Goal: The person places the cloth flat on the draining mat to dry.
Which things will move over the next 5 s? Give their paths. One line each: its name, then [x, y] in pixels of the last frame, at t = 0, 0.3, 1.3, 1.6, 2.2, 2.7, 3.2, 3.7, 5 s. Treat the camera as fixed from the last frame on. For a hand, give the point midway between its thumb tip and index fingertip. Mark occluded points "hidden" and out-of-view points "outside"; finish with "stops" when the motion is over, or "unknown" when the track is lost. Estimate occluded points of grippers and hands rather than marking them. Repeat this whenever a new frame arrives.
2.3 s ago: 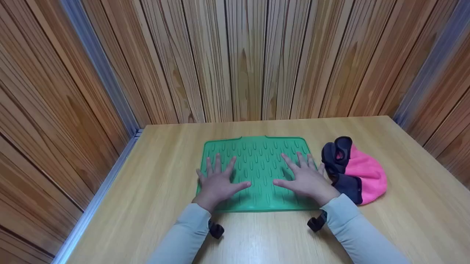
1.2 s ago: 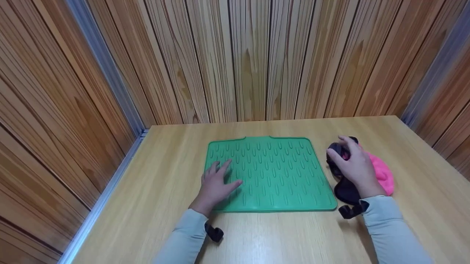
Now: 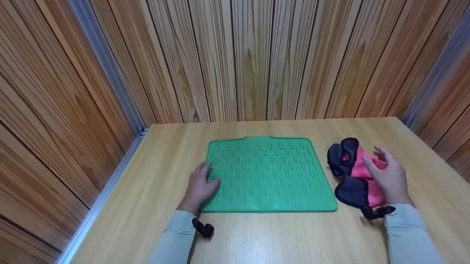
right hand: [373, 151] [372, 156] [368, 165] [369, 165] [372, 161] [374, 157] [375, 153] [374, 148] [376, 138]

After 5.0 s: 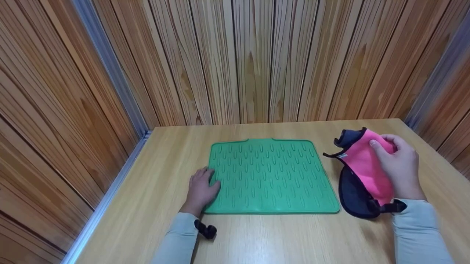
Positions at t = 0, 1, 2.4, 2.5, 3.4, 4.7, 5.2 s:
pink and dark gray cloth: [365, 170] [356, 165] [329, 154] [326, 155] [307, 153] [280, 161] [277, 169]
right hand: [378, 139] [365, 133] [338, 124] [335, 124] [314, 127] [285, 138] [277, 146]

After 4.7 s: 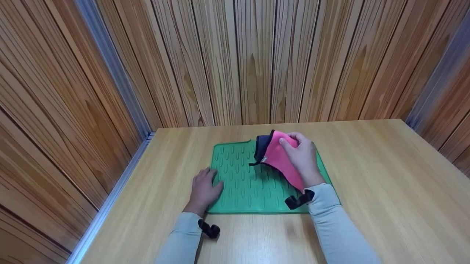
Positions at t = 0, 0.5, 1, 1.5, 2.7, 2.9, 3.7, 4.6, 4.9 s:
pink and dark gray cloth: [283, 161] [279, 169] [278, 176] [279, 180] [279, 181] [281, 181] stops
left hand: [222, 177] [222, 176] [223, 176] [222, 176] [223, 176] [224, 177] [243, 179] [259, 183] [259, 182]
right hand: [287, 138] [279, 146] [270, 155] [267, 161] [267, 160] [275, 156] [307, 163] [307, 177] [307, 177]

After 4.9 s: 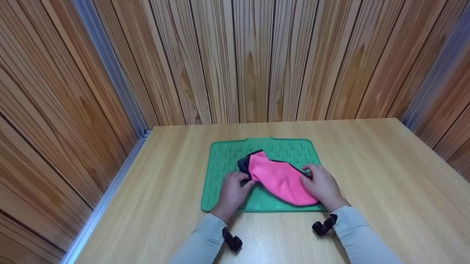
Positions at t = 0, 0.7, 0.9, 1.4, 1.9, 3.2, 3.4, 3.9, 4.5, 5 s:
pink and dark gray cloth: [281, 180] [277, 176] [273, 175] stops
left hand: [256, 180] [244, 175] [239, 175] [234, 180] [239, 171] [237, 165] [239, 166] [233, 165] [235, 177] [230, 184]
right hand: [304, 175] [309, 172] [313, 169] [315, 168] [307, 162] [312, 159] [310, 157] [320, 155] [314, 163] [314, 175]

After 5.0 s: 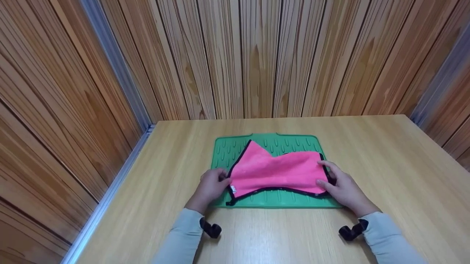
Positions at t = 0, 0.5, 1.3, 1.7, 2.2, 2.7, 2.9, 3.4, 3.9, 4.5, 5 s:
left hand: [235, 180] [235, 185] [231, 186] [233, 187] [237, 168] [244, 155] [247, 151] [247, 153] [234, 153] [236, 148] [234, 144]
right hand: [319, 172] [320, 174] [322, 184] [318, 184] [316, 161] [307, 150] [302, 150] [296, 156] [315, 150] [309, 146] [317, 140]

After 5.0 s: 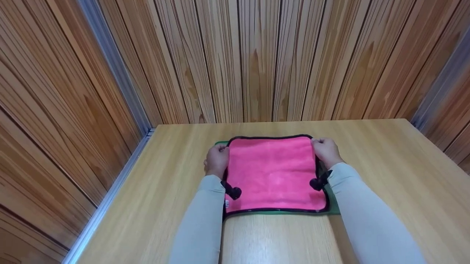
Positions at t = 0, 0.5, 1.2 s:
right hand: [316, 145] [314, 138] [306, 147]

